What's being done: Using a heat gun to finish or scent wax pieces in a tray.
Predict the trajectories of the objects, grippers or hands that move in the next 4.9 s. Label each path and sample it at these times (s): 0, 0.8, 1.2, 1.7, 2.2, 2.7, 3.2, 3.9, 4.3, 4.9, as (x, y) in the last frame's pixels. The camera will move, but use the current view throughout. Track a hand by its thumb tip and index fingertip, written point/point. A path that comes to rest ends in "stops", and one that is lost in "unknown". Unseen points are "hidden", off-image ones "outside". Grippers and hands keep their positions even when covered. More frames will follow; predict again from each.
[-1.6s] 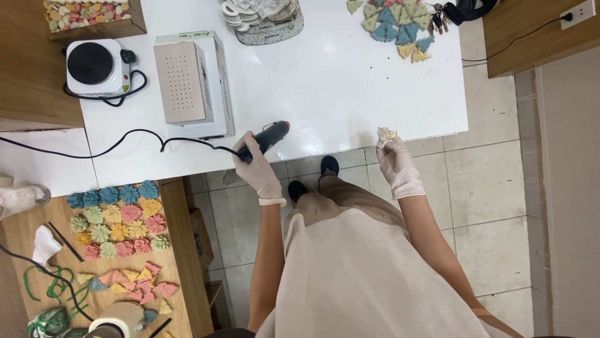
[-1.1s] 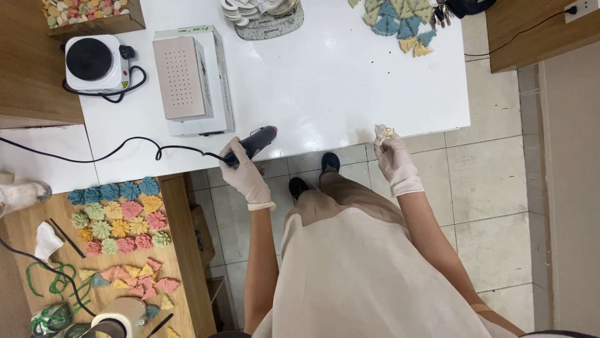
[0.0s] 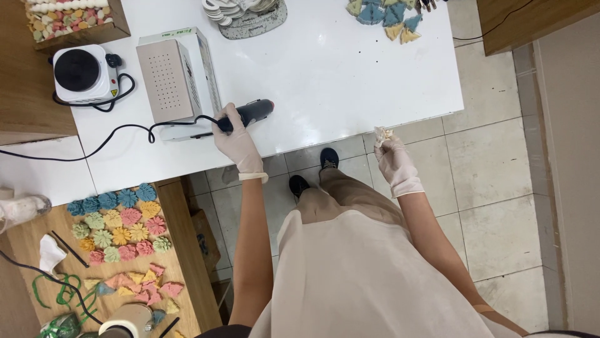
black heat gun with red nozzle: (246, 115) (260, 111) (252, 108) (251, 87) (245, 69) (234, 46) (234, 48) (249, 52) (241, 48) (267, 46)
crumpled stained tissue: (383, 135) (392, 106) (394, 89) (391, 90) (378, 85) (382, 82) (382, 75) (366, 74) stops
left hand: (231, 106)/(232, 110) (242, 103)/(243, 108) (236, 104)/(236, 106) (235, 74)/(233, 79) (229, 57)/(229, 62) (214, 36)/(217, 40) (212, 37)/(215, 41) (224, 46)/(226, 49) (219, 42)/(223, 46) (245, 42)/(248, 47)
right hand: (383, 141)/(383, 131) (394, 111)/(389, 100) (395, 93)/(390, 82) (393, 98)/(389, 84) (381, 90)/(377, 78) (385, 88)/(382, 77) (385, 79)/(380, 70) (369, 78)/(364, 70) stops

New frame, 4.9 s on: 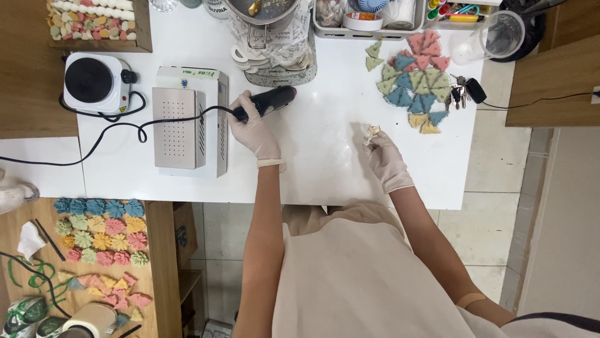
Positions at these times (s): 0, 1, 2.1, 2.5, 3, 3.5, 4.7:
black heat gun with red nozzle: (265, 102) (254, 119) (265, 133) (231, 179) (223, 205) (217, 217) (220, 229)
crumpled stained tissue: (371, 132) (365, 129) (349, 138) (293, 100) (286, 129) (296, 195) (296, 180)
left hand: (242, 97)/(246, 97) (234, 110)/(236, 110) (248, 124)/(249, 123) (214, 180)/(215, 180) (208, 213)/(208, 212) (200, 226)/(202, 223) (206, 239)/(207, 237)
right hand: (372, 138)/(371, 127) (366, 133)/(363, 122) (353, 140)/(351, 133) (289, 108)/(287, 102) (288, 138)/(284, 130) (298, 198)/(292, 197) (303, 185)/(294, 187)

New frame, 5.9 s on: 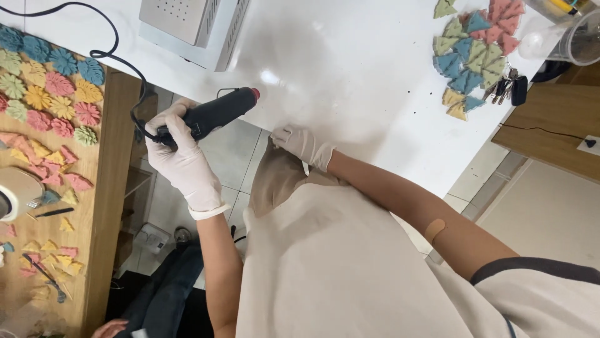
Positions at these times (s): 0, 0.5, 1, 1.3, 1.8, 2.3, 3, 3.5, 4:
black heat gun with red nozzle: (209, 116) (210, 119) (206, 138) (221, 131) (260, 123) (263, 125) (268, 120) (264, 124) (264, 125)
crumpled stained tissue: (277, 139) (271, 111) (268, 104) (313, 120) (421, 170) (419, 156) (423, 143) (421, 144) (417, 137)
left hand: (175, 113)/(182, 118) (167, 121)/(179, 121) (165, 144)/(173, 142) (181, 118)/(185, 118) (243, 103)/(246, 101) (245, 103)/(247, 101) (250, 99)/(254, 98) (246, 102)/(250, 102) (243, 104)/(246, 102)
right hand: (283, 139)/(274, 135) (278, 112)/(267, 109) (278, 114)/(265, 111) (318, 128)/(309, 119) (413, 173)/(424, 164) (413, 161)/(426, 148) (415, 148)/(429, 134) (413, 150)/(426, 138) (411, 144)/(421, 132)

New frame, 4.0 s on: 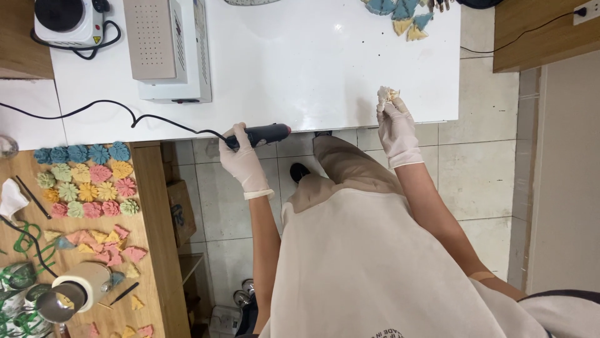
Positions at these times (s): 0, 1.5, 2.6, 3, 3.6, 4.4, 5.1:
black heat gun with red nozzle: (259, 136) (265, 121) (252, 122) (234, 126) (228, 122) (231, 117) (232, 109)
crumpled stained tissue: (387, 96) (381, 99) (301, 58) (282, 78) (277, 77) (294, 119) (282, 110)
left hand: (236, 126)/(239, 127) (246, 112)/(250, 112) (231, 118)/(234, 119) (210, 130)/(214, 132) (201, 129)/(208, 130) (203, 124)/(210, 124) (202, 118)/(208, 119)
right hand: (386, 103)/(388, 91) (379, 106)/(380, 96) (304, 58)/(299, 59) (288, 80)/(280, 80) (282, 81)/(274, 81) (298, 126)/(291, 125) (286, 115)/(279, 114)

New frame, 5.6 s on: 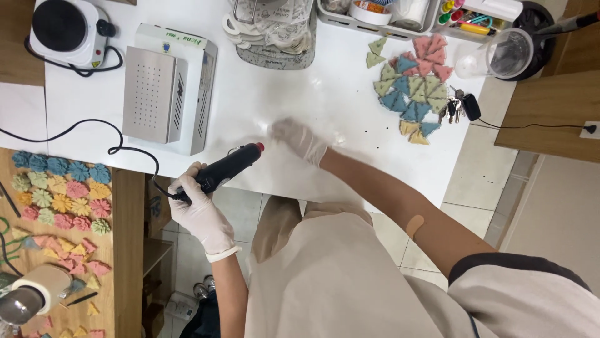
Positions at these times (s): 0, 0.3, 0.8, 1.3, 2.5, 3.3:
black heat gun with red nozzle: (221, 170) (231, 162) (265, 148) (283, 131) (279, 149) (286, 178)
crumpled stained tissue: (277, 131) (301, 89) (293, 182) (290, 186) (390, 196) (404, 165)
left hand: (185, 175)/(194, 174) (189, 166)/(198, 164) (243, 137)/(239, 139) (273, 95)/(270, 90) (274, 105)/(268, 102) (244, 176)/(257, 168)
right hand: (285, 128)/(272, 124) (296, 96)/(292, 97) (291, 186)/(287, 181) (292, 184)/(290, 179) (392, 200)/(393, 194) (441, 150)/(474, 135)

